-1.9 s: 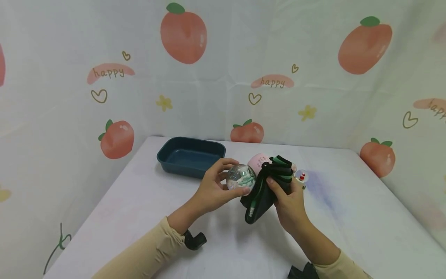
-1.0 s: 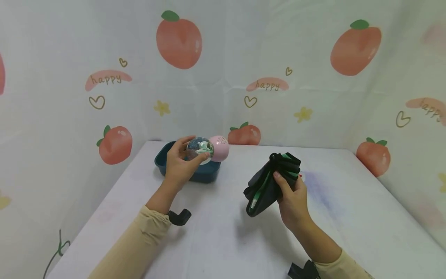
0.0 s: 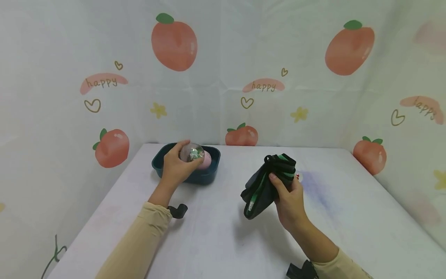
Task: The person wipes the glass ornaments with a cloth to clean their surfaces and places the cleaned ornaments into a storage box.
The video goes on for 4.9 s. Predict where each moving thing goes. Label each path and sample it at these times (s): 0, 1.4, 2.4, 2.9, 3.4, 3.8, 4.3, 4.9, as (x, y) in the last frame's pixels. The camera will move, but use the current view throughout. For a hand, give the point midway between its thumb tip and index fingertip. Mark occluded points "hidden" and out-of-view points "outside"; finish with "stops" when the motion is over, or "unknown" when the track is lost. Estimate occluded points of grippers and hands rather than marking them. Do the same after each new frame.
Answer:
dark cloth with green trim: (268, 184) (268, 184) (296, 167) (297, 167) (296, 167) (293, 169) (292, 170) (275, 180)
small snow globe with pink base: hidden hidden (265, 177) (265, 177) (264, 176) (262, 174) (255, 173) (245, 175)
left hand: (194, 150) (200, 157) (235, 161) (257, 174) (266, 180) (265, 182) (254, 180) (245, 181)
right hand: (272, 170) (273, 170) (305, 153) (305, 154) (305, 154) (301, 156) (300, 157) (280, 167)

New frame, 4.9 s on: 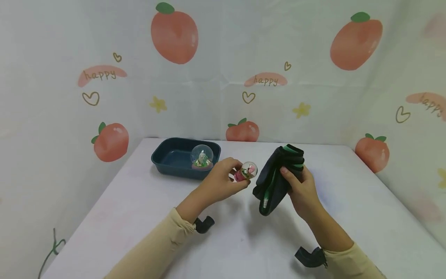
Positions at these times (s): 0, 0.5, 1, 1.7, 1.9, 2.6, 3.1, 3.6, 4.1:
dark cloth with green trim: (277, 177) (264, 189) (262, 194) stops
small snow globe with pink base: (246, 172) (248, 177) (246, 183) (249, 179) stops
left hand: (246, 177) (248, 182) (249, 186) (248, 183) (248, 181) (250, 180) (250, 179) (250, 182) (248, 178)
right hand: (282, 164) (266, 173) (260, 178) (263, 175) stops

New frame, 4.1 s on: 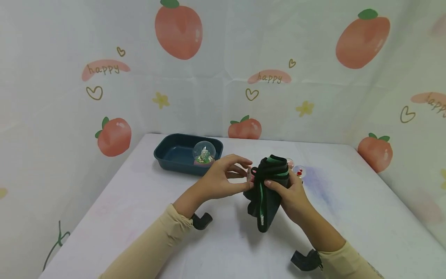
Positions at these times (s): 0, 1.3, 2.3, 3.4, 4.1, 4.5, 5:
small snow globe with pink base: (251, 175) (251, 172) (252, 172) (252, 171) (249, 172) (248, 171) (242, 169)
left hand: (250, 176) (251, 175) (249, 174) (249, 172) (249, 173) (248, 175) (244, 167)

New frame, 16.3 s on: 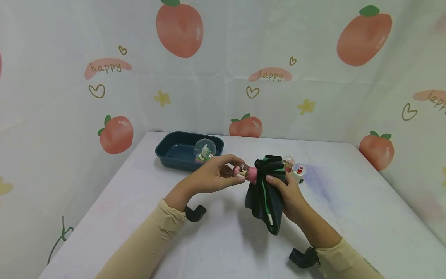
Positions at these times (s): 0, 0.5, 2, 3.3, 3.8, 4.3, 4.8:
small snow globe with pink base: (245, 173) (238, 170) (216, 159) (190, 149) (185, 149) stops
left hand: (243, 176) (236, 173) (216, 160) (189, 148) (182, 146) (182, 147) (184, 151)

